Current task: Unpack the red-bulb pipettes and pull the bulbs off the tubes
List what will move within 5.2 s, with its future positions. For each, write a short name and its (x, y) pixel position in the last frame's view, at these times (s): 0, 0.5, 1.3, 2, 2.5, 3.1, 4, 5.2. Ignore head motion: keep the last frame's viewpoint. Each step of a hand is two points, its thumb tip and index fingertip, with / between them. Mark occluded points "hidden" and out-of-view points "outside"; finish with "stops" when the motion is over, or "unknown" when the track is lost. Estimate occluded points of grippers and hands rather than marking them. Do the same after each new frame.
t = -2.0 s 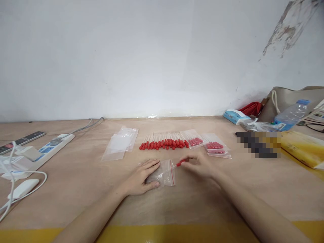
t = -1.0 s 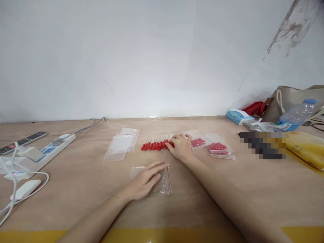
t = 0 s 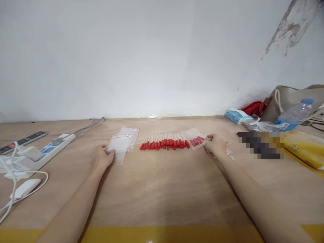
clear zip bag: (194, 138) (200, 142) (163, 180) (158, 187) (156, 185) (156, 187) (159, 173) (158, 171)
bunch of red-bulb pipettes: hidden hidden hidden hidden hidden hidden (164, 169) (196, 133)
left hand: (114, 149)/(105, 145) (132, 149)/(127, 143) (163, 181)/(166, 164) (171, 170)/(176, 170) (164, 162)/(168, 167) (171, 173)/(168, 177) (159, 183)/(162, 162) (159, 180)/(164, 164)
right hand: (208, 138)/(207, 137) (213, 125)/(213, 124) (178, 174)/(177, 156) (170, 177)/(174, 155) (174, 173)/(169, 172) (174, 172)/(176, 177) (169, 174)/(167, 170) (200, 133)/(198, 131)

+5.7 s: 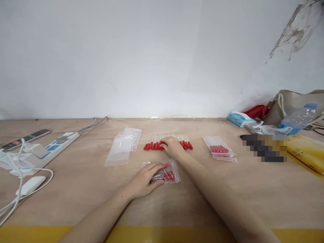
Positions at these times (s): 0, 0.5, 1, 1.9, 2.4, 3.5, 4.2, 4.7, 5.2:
bunch of red-bulb pipettes: (163, 142) (172, 144) hidden hidden hidden hidden hidden hidden hidden
bunch of red-bulb pipettes: (166, 176) (165, 176) (169, 179) (171, 175) (183, 166) (185, 142) (185, 141) (188, 142) (188, 141)
left hand: (164, 181)/(168, 166) (164, 181)/(168, 165) (166, 186)/(168, 166) (166, 186)/(168, 167) (165, 185)/(168, 167) (165, 186)/(168, 168) (165, 185)/(168, 169) (165, 191)/(168, 170) (165, 185)/(170, 173)
right hand: (162, 144)/(160, 145) (171, 146)/(169, 145) (173, 171)/(174, 172) (178, 183)/(175, 175) (186, 169)/(185, 164) (188, 143)/(183, 140) (185, 143)/(182, 139) (193, 141)/(191, 139) (183, 182)/(175, 173)

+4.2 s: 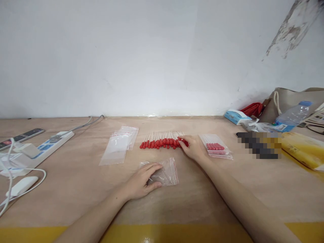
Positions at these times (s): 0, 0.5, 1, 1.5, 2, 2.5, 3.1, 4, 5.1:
clear zip bag: (161, 173) (160, 174) (161, 173) (158, 176) (127, 143) (118, 148) (116, 150) stops
clear zip bag: (214, 144) (214, 144) (214, 144) (214, 144) (216, 143) (199, 153) (173, 169) (175, 165) (176, 167)
left hand: (160, 184)/(164, 167) (160, 189)/(164, 168) (160, 183)/(166, 172) (152, 166)/(148, 160) (121, 146)/(116, 147) (132, 149)/(128, 145) (165, 164)/(164, 158) (163, 161)/(159, 158) (166, 165)/(163, 163)
right hand: (181, 141)/(179, 138) (189, 139)/(187, 137) (179, 180)/(171, 171) (218, 146)/(229, 145) (226, 142)/(228, 145) unknown

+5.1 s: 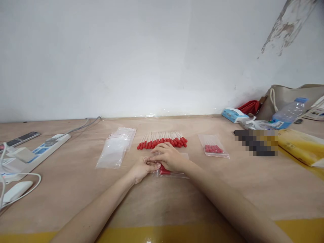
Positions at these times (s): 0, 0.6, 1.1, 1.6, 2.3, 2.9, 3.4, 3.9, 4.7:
clear zip bag: (173, 168) (173, 171) (171, 174) (169, 165) (168, 163) stops
bunch of red-bulb pipettes: hidden hidden hidden hidden hidden (162, 163) (146, 157) (139, 134) (144, 141)
left hand: (163, 166)/(161, 164) (162, 166)/(161, 164) (160, 163)/(159, 161) (157, 164)/(158, 163) (160, 170)/(158, 166) (159, 169)/(157, 168) (142, 156)/(139, 154) (134, 137)/(134, 135) (143, 140)/(143, 139)
right hand: (158, 160)/(150, 162) (159, 162)/(158, 166) (160, 160)/(158, 164) (176, 176)/(175, 167) (176, 170)/(175, 164) stops

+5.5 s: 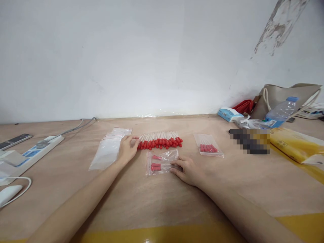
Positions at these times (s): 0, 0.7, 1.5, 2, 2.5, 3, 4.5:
bunch of red-bulb pipettes: (160, 162) (160, 164) (144, 160) (129, 135) (139, 141) (139, 143) hidden
red-bulb pipette: hidden hidden (158, 165) (159, 166) (159, 166) (158, 167) (141, 142)
left hand: (138, 140)/(138, 139) (154, 172)/(156, 158) (141, 163)/(144, 156) (128, 139)/(130, 134) (139, 146)/(142, 135) (148, 166)/(149, 165) (147, 153)/(151, 149)

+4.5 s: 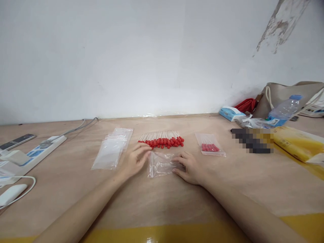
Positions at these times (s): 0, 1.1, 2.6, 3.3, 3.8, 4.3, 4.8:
clear zip bag: (164, 165) (161, 165) (107, 156) stops
clear zip bag: (209, 144) (209, 144) (159, 173) (159, 178) (159, 178) stops
left hand: (149, 152)/(153, 149) (152, 168)/(147, 165) (160, 183)/(161, 160) (171, 168)/(176, 167) (170, 168)/(171, 170) stops
right hand: (175, 171)/(171, 162) (205, 144)/(218, 138) (170, 172)/(172, 158) (169, 172)/(172, 159) (169, 173)/(173, 159) (167, 169)/(174, 173) (170, 170)/(174, 172)

